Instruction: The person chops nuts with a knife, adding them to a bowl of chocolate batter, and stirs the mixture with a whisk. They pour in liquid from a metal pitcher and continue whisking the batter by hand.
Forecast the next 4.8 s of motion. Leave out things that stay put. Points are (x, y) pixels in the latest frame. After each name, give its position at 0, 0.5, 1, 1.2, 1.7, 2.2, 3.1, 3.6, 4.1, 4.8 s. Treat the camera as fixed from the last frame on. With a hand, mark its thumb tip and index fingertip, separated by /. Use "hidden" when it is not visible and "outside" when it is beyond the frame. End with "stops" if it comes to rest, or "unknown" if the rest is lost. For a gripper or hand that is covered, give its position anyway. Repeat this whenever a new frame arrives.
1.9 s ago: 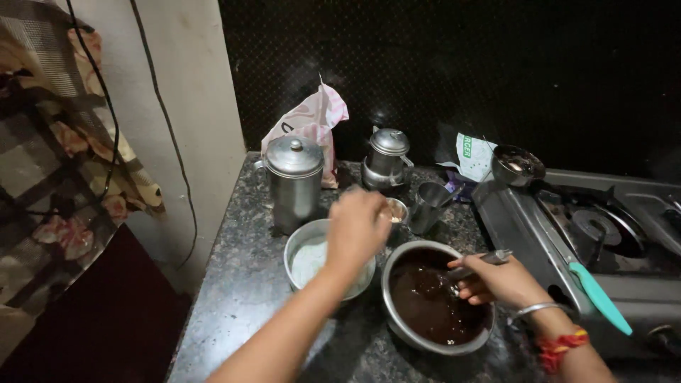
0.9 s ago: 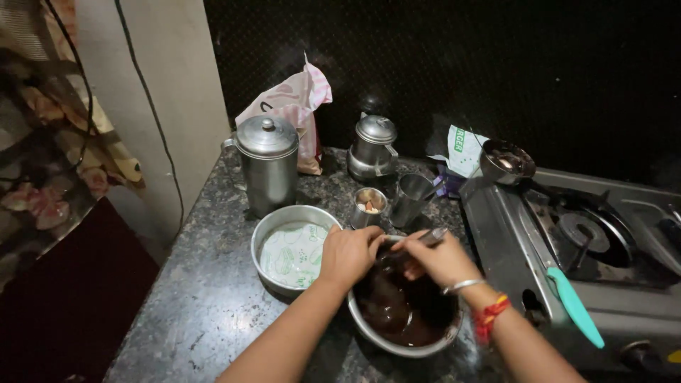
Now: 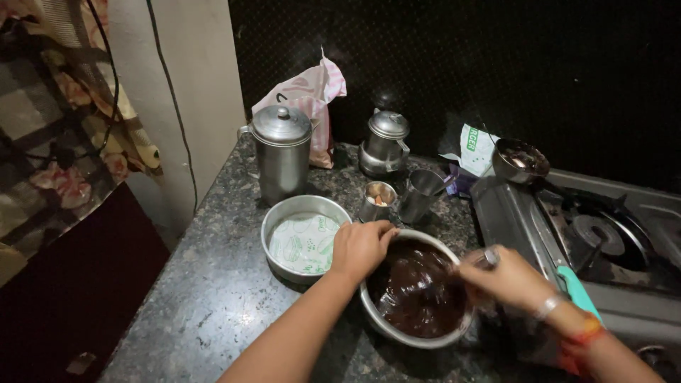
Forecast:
metal whisk: (460, 273) (463, 269) (454, 260) (421, 304) (450, 320) (472, 303) (472, 291) (467, 273) (462, 265) (423, 270)
steel bowl of chocolate batter: (417, 289) (422, 289) (426, 291) (426, 294) stops
right hand: (456, 269)/(452, 275) (453, 265)/(449, 272) (452, 250)/(449, 252) (416, 286)/(405, 295) (441, 304)/(429, 308) (456, 298)/(452, 306) (468, 277)/(467, 293) (464, 264)/(465, 272) (460, 256)/(463, 264) (430, 253)/(419, 265)

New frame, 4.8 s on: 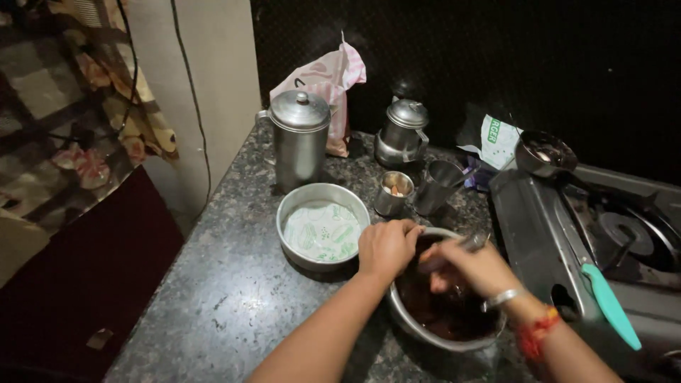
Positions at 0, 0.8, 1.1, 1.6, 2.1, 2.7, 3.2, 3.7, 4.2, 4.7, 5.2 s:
metal whisk: (443, 262) (550, 236) (590, 206) (612, 204) (469, 249) (445, 252) (446, 240) (462, 242) (475, 252) (491, 265) (502, 283)
right hand: (451, 245)/(438, 256) (560, 210)/(542, 229) (604, 179)/(574, 196) (626, 175)/(591, 199) (463, 239)/(456, 253) (443, 242)/(432, 248) (446, 227)/(437, 235) (463, 228)/(455, 236) (474, 240)/(470, 248) (489, 256)/(490, 264) (490, 270)/(486, 281)

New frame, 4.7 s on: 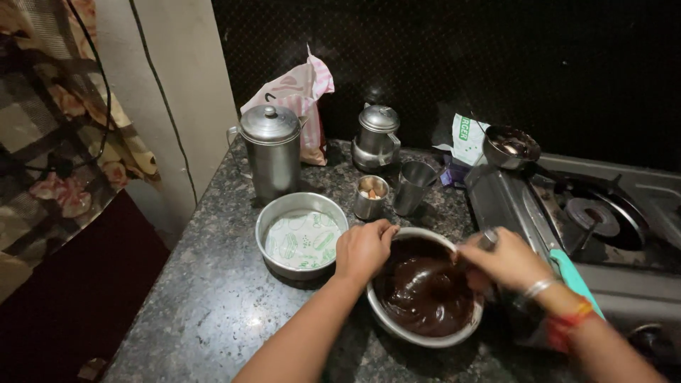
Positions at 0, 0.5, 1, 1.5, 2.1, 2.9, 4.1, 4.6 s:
metal whisk: (463, 259) (474, 275) (476, 294) (466, 308) (480, 287) (416, 284) (454, 329) (442, 319)
steel bowl of chocolate batter: (425, 287) (423, 288) (426, 287) (424, 289) (427, 290) (418, 293) (413, 302) (415, 300)
left hand: (394, 227)/(388, 230) (394, 228)/(388, 233) (396, 226)/(388, 232) (393, 226)/(385, 232) (394, 228)/(388, 235) (389, 230)/(383, 239) stops
right hand: (459, 250)/(462, 258) (461, 264)/(459, 274) (468, 281)/(467, 297) (457, 289)/(454, 301) (470, 279)/(468, 283) (405, 270)/(398, 285) (451, 304)/(447, 321) (435, 297)/(431, 317)

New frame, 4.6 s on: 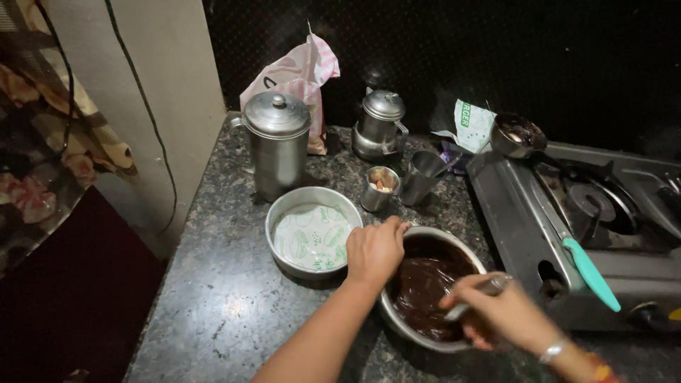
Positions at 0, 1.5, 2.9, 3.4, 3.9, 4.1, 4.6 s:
metal whisk: (462, 307) (446, 270) (545, 223) (434, 254) (443, 239) (414, 270) (413, 257)
steel bowl of chocolate batter: (434, 289) (444, 276) (423, 266) (425, 272) stops
left hand: (404, 223)/(396, 230) (450, 209)/(433, 223) (405, 198)/(388, 203) (401, 208)/(386, 220) stops
right hand: (454, 286)/(450, 305) (468, 262)/(443, 262) (541, 203)/(517, 203) (428, 239)/(419, 242) (441, 229)/(435, 233) (416, 252)/(406, 265) (411, 244)/(402, 257)

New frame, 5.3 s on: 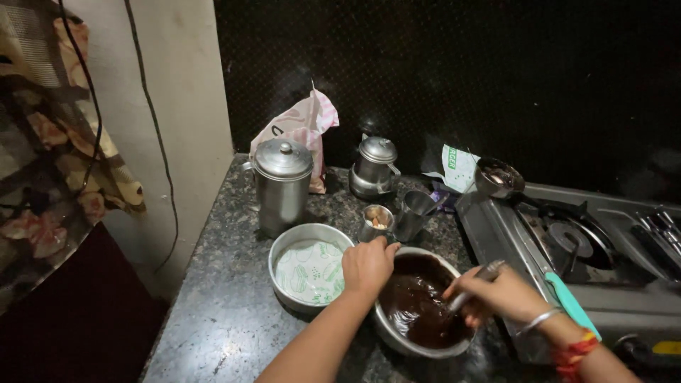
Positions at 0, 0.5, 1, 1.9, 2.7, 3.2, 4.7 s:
metal whisk: (462, 299) (536, 218) (576, 202) (529, 236) (445, 284) stops
tall lidded steel pitcher: (283, 187) (283, 187) (283, 187) (284, 187) (295, 176) (336, 193) (318, 171)
left hand: (397, 243)/(382, 254) (369, 204)/(358, 211) (329, 174)/(315, 173) (248, 143)/(250, 168) (307, 118)/(277, 134) (380, 161)/(340, 152) (301, 99)/(300, 115)
right hand: (455, 277)/(449, 296) (547, 197)/(528, 212) (593, 175)/(568, 190) (541, 208)/(524, 219) (441, 270)/(439, 279) stops

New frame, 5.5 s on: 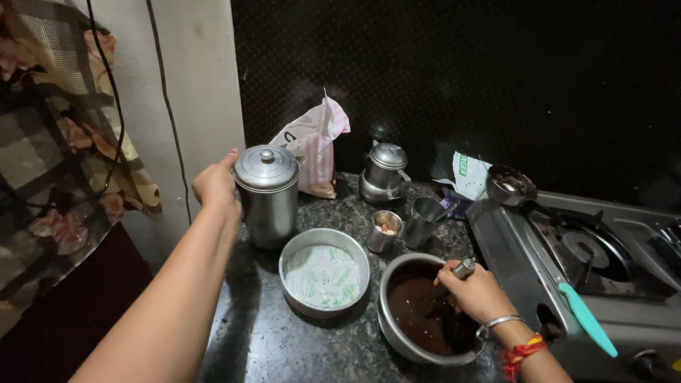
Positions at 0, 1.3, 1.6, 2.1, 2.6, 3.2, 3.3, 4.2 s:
metal whisk: (449, 287) (465, 277) (444, 327) (442, 326) (444, 317) (474, 316) (469, 284) (458, 272)
left hand: (234, 151)/(230, 171) (404, 255)/(392, 249) (402, 258)/(394, 257) (407, 256)/(402, 255) (412, 256)/(405, 256) stops
right hand: (441, 273)/(439, 285) (459, 267)/(455, 270) (440, 315)/(434, 325) (439, 313)/(431, 323) (441, 307)/(432, 313) (470, 302)/(466, 313) (471, 273)/(458, 279) (457, 263)/(448, 267)

